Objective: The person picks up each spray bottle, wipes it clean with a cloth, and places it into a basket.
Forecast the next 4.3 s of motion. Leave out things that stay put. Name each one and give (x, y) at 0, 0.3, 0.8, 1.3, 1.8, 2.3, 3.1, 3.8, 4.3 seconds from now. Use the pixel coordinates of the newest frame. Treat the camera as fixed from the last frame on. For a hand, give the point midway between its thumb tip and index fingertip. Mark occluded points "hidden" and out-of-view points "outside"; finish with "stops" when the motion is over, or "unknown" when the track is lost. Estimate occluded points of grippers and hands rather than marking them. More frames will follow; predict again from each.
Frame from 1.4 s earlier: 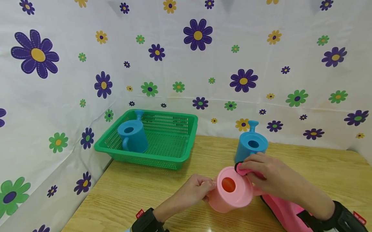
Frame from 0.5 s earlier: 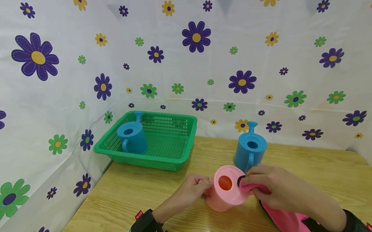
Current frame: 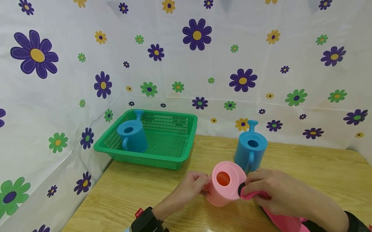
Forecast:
pink watering can: (225, 184) (226, 185) (228, 195) (235, 204) (234, 205) (231, 201) (231, 198) (229, 196) (234, 202)
pink cloth with black trim: (283, 219) (284, 212) (286, 204) (276, 205) (274, 209) (278, 217) (281, 218) (281, 222) (276, 209)
left hand: (203, 179) (201, 183) (197, 194) (205, 203) (205, 203) (204, 202) (206, 202) (205, 201) (205, 205)
right hand: (237, 194) (245, 186) (245, 173) (223, 170) (218, 178) (221, 190) (223, 192) (222, 196) (223, 179)

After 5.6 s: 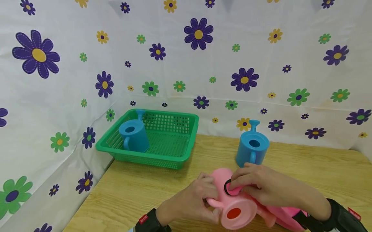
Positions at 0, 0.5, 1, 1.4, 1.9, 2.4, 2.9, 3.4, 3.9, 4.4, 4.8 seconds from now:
pink watering can: (233, 199) (229, 195) (230, 196) (236, 201) (237, 201) (237, 201) (236, 201) (237, 203) (238, 206) stops
pink cloth with black trim: (282, 215) (283, 218) (283, 210) (282, 205) (281, 204) (281, 203) (279, 211) (282, 212) (280, 206) (279, 202) (277, 202)
left hand: (205, 201) (203, 197) (201, 195) (204, 203) (205, 201) (203, 202) (202, 201) (207, 205) (203, 205) stops
right hand: (227, 187) (228, 191) (233, 181) (235, 176) (230, 176) (227, 174) (230, 185) (234, 187) (232, 182) (231, 179) (227, 176)

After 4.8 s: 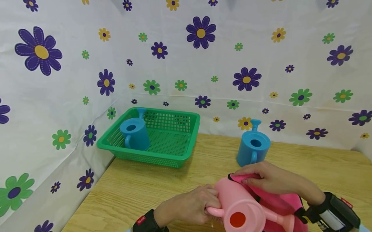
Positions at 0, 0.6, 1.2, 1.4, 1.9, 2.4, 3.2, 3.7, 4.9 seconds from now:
pink watering can: (239, 206) (236, 201) (233, 196) (233, 195) (231, 193) (232, 193) (239, 201) (236, 199) (233, 195)
pink cloth with black trim: (278, 202) (278, 202) (282, 212) (282, 213) (282, 213) (282, 211) (280, 201) (280, 203) (281, 211)
left hand: (204, 205) (206, 202) (204, 197) (204, 196) (201, 192) (198, 193) (202, 201) (199, 198) (198, 195)
right hand: (228, 175) (231, 176) (239, 181) (240, 182) (238, 181) (236, 179) (236, 171) (237, 175) (243, 182)

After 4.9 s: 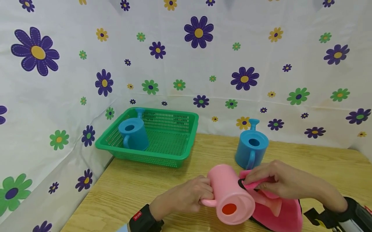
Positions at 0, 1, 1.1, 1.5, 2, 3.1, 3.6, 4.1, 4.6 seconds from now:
pink watering can: (231, 194) (235, 198) (234, 198) (232, 195) (231, 195) (229, 196) (223, 180) (206, 150) (190, 134)
pink cloth with black trim: (279, 209) (277, 200) (277, 199) (277, 208) (278, 210) (279, 208) (283, 205) stops
left hand: (197, 194) (197, 199) (197, 199) (197, 196) (197, 196) (198, 198) (196, 187) (187, 165) (173, 150)
right hand: (242, 181) (237, 173) (237, 174) (242, 178) (247, 186) (258, 192) (264, 178) (267, 183) (268, 184)

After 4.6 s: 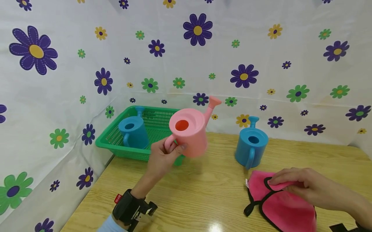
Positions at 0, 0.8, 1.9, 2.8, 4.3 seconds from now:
pink watering can: (189, 132) (164, 128) (155, 134) (156, 131) (156, 134)
blue watering can: (251, 147) (251, 147) (251, 147) (251, 147) (248, 154)
left hand: (172, 148) (149, 136) (149, 137) (162, 133) (223, 170)
right hand: (267, 182) (267, 185) (265, 188) (266, 190) (268, 194)

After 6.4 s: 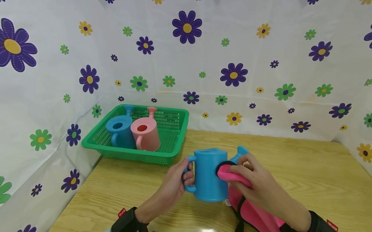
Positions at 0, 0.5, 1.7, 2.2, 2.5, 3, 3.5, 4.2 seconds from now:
blue watering can: (210, 175) (212, 175) (211, 172) (208, 162) (206, 160) (206, 161) (209, 167) (212, 174)
pink cloth with black trim: (252, 206) (248, 201) (248, 210) (250, 208) (250, 208) (250, 208) (248, 210) (245, 208)
left hand: (183, 160) (188, 161) (188, 160) (182, 153) (179, 150) (178, 150) (182, 155) (187, 161)
right hand: (221, 174) (208, 161) (201, 174) (200, 189) (199, 193) (200, 194) (202, 187) (206, 173)

